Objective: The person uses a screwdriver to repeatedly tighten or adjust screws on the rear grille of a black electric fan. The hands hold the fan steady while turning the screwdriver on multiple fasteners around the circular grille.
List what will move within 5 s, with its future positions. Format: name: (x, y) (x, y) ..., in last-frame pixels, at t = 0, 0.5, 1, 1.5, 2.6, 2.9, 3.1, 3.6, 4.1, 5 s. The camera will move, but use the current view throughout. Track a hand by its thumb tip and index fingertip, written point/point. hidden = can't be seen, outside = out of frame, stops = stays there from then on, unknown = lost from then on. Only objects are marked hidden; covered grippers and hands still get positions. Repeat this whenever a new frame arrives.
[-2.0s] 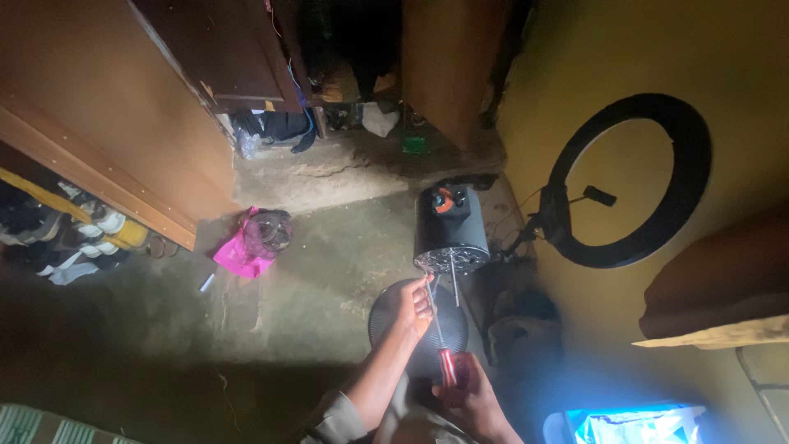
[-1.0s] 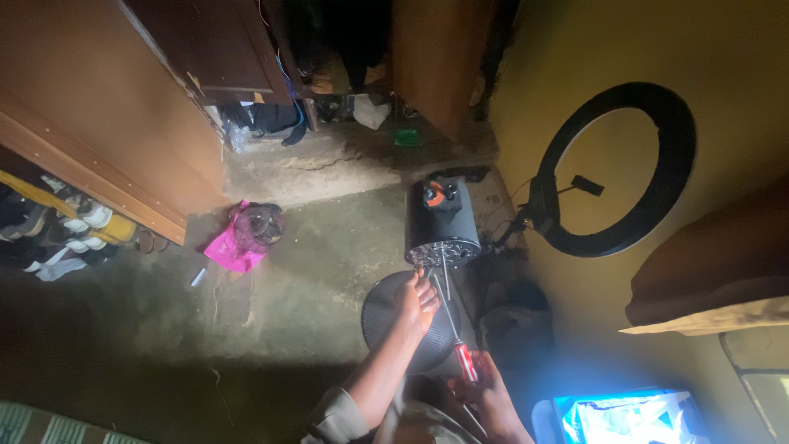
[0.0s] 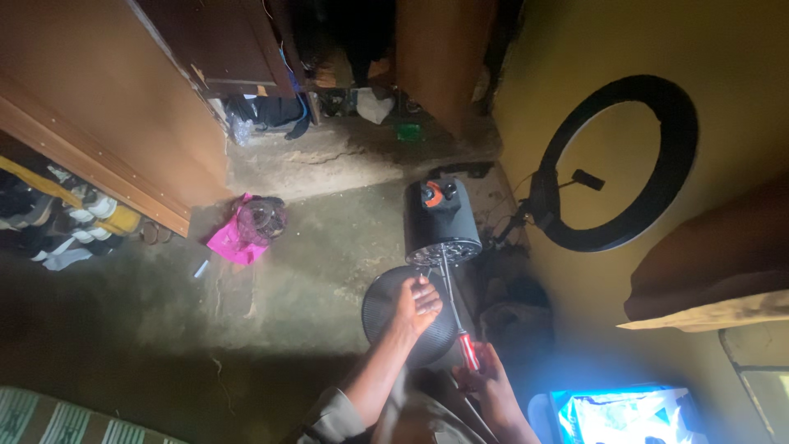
left hand: (421, 278)/(420, 283) (429, 275)/(439, 284) (444, 272)/(454, 271) (444, 273)/(454, 272) (443, 277)/(450, 272) (441, 277)/(451, 271) (440, 277)/(449, 273) (433, 279)/(441, 277) (437, 282)/(447, 282) (437, 280)/(448, 280)

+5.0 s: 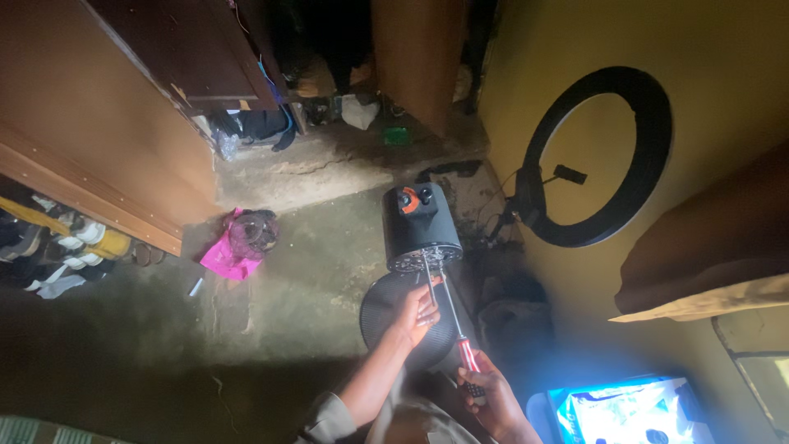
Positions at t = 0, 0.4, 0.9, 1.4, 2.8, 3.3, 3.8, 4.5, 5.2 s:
red-handled screwdriver: (464, 343) (462, 342) (464, 332) (463, 324) (450, 326) stops
left hand: (431, 282)/(443, 281) (429, 282)/(441, 281) (416, 283)/(431, 290) (417, 274)/(432, 282) (439, 275)/(444, 284) (437, 269)/(447, 280) (433, 264)/(437, 271) (437, 265)/(440, 270) (435, 265)/(435, 265)
right hand: (462, 372)/(461, 354) (462, 371)/(461, 355) (475, 358)/(457, 339) (460, 352)/(472, 325) (468, 348)/(449, 352) (462, 353)/(453, 350) (463, 358)/(471, 344) (461, 358)/(458, 350) (476, 356)/(453, 350)

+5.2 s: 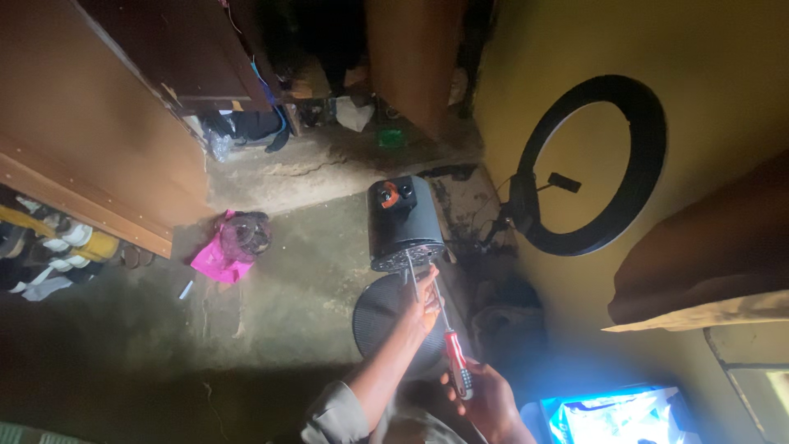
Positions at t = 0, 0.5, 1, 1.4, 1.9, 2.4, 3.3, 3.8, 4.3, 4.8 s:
right hand: (473, 364)/(450, 357) (463, 370)/(448, 357) (465, 366)/(452, 355) (450, 370)/(445, 363) (459, 367)/(457, 351) (462, 367)/(446, 360) (456, 368)/(470, 355) (462, 368)/(451, 364) (450, 374)/(455, 371) (455, 373)/(458, 362)

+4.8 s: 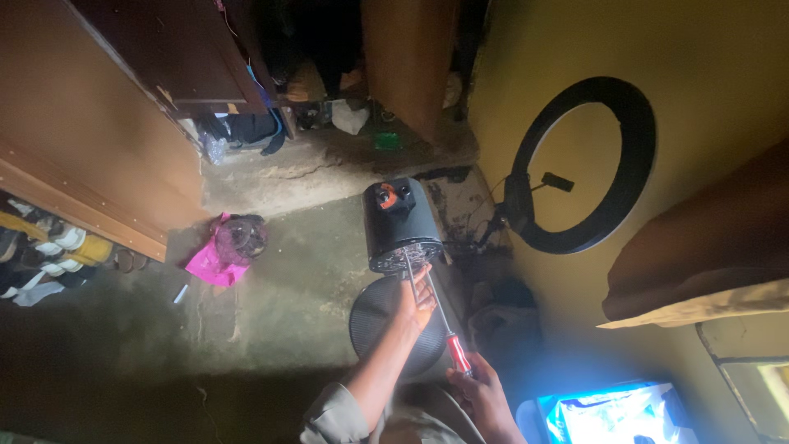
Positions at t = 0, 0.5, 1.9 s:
right hand: (452, 372)/(454, 361) (452, 371)/(455, 360) (470, 362)/(481, 339)

